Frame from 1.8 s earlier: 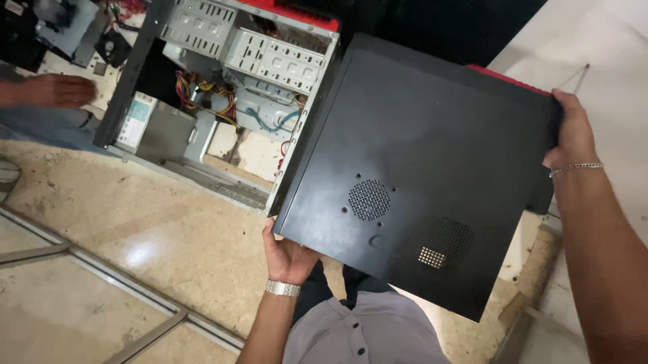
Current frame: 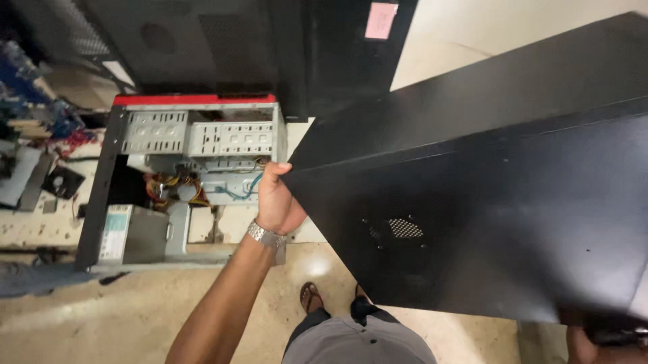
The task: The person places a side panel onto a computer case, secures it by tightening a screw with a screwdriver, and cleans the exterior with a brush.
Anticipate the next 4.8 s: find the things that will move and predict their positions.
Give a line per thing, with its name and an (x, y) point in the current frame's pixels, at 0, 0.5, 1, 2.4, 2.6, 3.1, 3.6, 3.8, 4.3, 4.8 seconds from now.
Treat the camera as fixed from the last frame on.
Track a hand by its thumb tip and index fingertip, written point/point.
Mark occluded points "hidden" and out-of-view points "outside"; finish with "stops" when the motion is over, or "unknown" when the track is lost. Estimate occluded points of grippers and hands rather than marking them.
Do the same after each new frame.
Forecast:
black computer case: (486, 192) (481, 178) (455, 203) (356, 163) (342, 159) (395, 162) (377, 160) (397, 161) (416, 170) (412, 171)
black-handled screwdriver: hidden (527, 333) (444, 349) (374, 310) (418, 293) (424, 274) (409, 212) (402, 199) (415, 208) (428, 217)
orange-handled brush: hidden hidden hidden (472, 199) (472, 199) (472, 199) (472, 199) (472, 199) (472, 199) (451, 191)
left hand: (291, 164)/(318, 143) (292, 90)/(323, 80) (298, 82)/(341, 66) (315, 39)/(300, 29) (340, 88)/(307, 67) (387, 271)/(328, 208) (325, 255)/(300, 221) (377, 284)/(310, 241) (408, 308)/(385, 259) (410, 299)/(378, 255)

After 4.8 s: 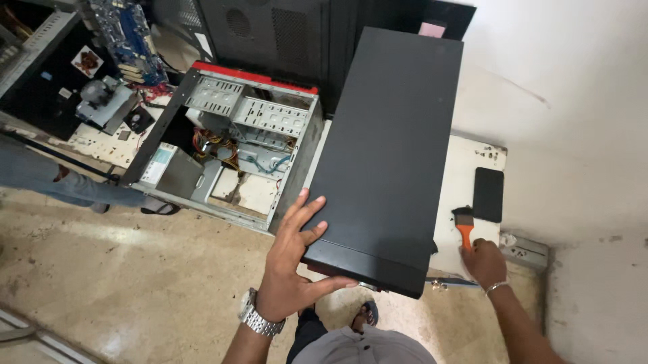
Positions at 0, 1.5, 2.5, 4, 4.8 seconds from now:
black computer case: (385, 162) (366, 153) (378, 163) (383, 164) (362, 180)
orange-handled brush: (465, 229) (362, 123) (413, 71) (271, 240) (371, 320)
left hand: (354, 282)/(328, 221) (321, 273)/(312, 191) (355, 279)/(306, 185) (319, 234)/(318, 205) (297, 257)/(330, 213)
right hand: (464, 246)/(474, 255) (373, 138)/(357, 127) (421, 80)/(415, 84) (290, 259)/(299, 266) (345, 283)/(365, 293)

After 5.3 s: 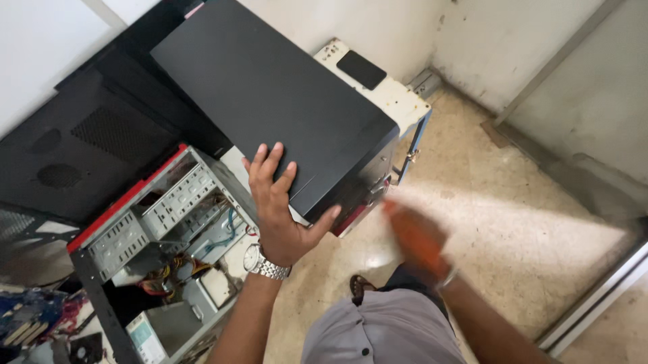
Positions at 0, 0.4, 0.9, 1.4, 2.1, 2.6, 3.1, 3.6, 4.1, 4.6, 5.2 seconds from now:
black computer case: (281, 111) (288, 109) (290, 115) (297, 104) (288, 116) (287, 105) (275, 113) (274, 111) (267, 120) (272, 135) (276, 131)
orange-handled brush: (407, 227) (416, 199) (404, 227) (410, 216) (418, 205) (400, 220) (369, 256) (415, 236) (389, 199) (377, 167) (366, 127)
left hand: (340, 207)/(298, 166) (343, 202)/(302, 165) (344, 202)/(301, 165) (345, 202)/(303, 163) (343, 204)/(300, 167) (347, 204)/(303, 166) (344, 205)/(298, 166) (345, 212)/(295, 171) (315, 237)/(269, 196) (281, 233)/(249, 233) (283, 221)/(264, 224)
right hand: (415, 237)/(395, 220) (397, 207)/(401, 213) (391, 218)/(397, 219) (397, 216)/(403, 218) (410, 199)/(414, 205) (388, 244)/(387, 231) (379, 253)/(359, 242) (403, 233)/(404, 229) (377, 192)/(379, 198) (365, 185)/(377, 198) (359, 145)/(366, 140)

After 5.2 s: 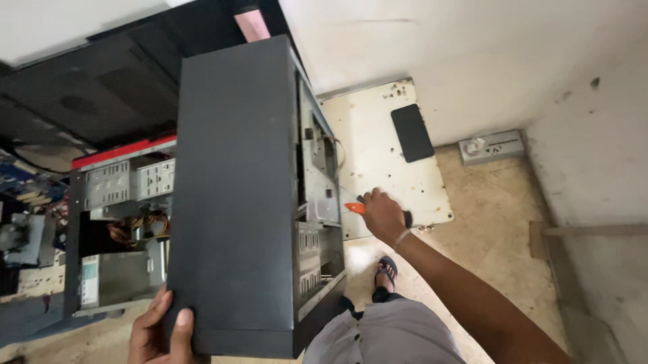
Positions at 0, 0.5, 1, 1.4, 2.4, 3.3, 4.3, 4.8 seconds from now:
black computer case: (248, 197) (249, 198) (248, 195) (250, 200) (281, 190) (301, 235) (319, 241) (309, 217)
black-handled screwdriver: (362, 199) (393, 202) (414, 203) (422, 205) stops
orange-handled brush: (364, 209) (400, 213) (428, 211) (402, 177) (418, 185) stops
right hand: (360, 209)/(371, 205) (406, 209)/(406, 211) (429, 206)/(429, 203) (407, 182)/(410, 182) (309, 35)/(301, 44) (515, 275)/(507, 263) (422, 304)/(423, 314) (419, 280)/(403, 285)

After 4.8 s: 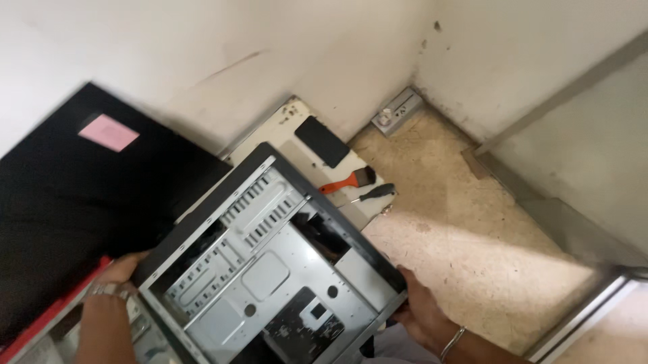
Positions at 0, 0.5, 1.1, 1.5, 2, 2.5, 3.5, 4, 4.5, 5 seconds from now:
black side panel with pink sticker: (106, 177) (106, 177) (106, 177) (106, 177) (106, 177) (106, 177) (99, 162) (91, 123) (187, 187) (300, 264)
left hand: (150, 247)/(142, 259) (159, 227)/(148, 236) (312, 333)/(308, 303) (317, 334)/(311, 308) (315, 333)/(311, 302) (320, 336)/(303, 316) outside/(243, 356) outside/(241, 362) outside/(247, 357) outside
right hand: (399, 264)/(388, 277) (385, 257)/(373, 271) (375, 249)/(385, 284) (374, 198)/(368, 185) (373, 197)/(370, 189) (281, 156)/(278, 146) (119, 110)/(120, 100) (125, 45)/(138, 37) unknown

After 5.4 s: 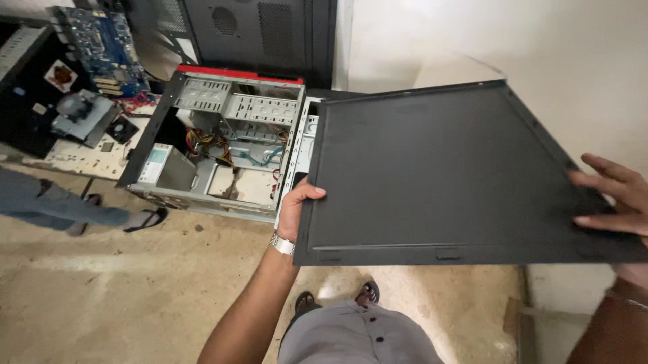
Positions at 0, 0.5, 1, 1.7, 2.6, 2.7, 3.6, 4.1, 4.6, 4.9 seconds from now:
orange-handled brush: (471, 200) (471, 200) (471, 200) (471, 200) (496, 131) (470, 101) (300, 104) (279, 98) (267, 111) (267, 131)
black side panel with pink sticker: (446, 182) (374, 185) (359, 183) (305, 165) (322, 142) (329, 137) (338, 128) (339, 130) (338, 144) (337, 141)
left hand: (321, 193)/(328, 177) (288, 213)/(294, 183) (275, 207)/(281, 178) (247, 219)/(240, 187) (318, 196)/(303, 175) (323, 188)/(308, 173) (316, 161)/(307, 148) (316, 166)/(310, 153) (306, 180)/(305, 182) (311, 184)/(301, 176)
right hand: (612, 215)/(574, 222) (478, 284)/(494, 249) (525, 286)/(493, 290) (403, 142)/(393, 140) (479, 136)/(492, 133) (458, 101)/(462, 91) (295, 121)/(297, 119) (271, 114)/(275, 112) (266, 122)/(257, 122) (260, 148)/(256, 149)

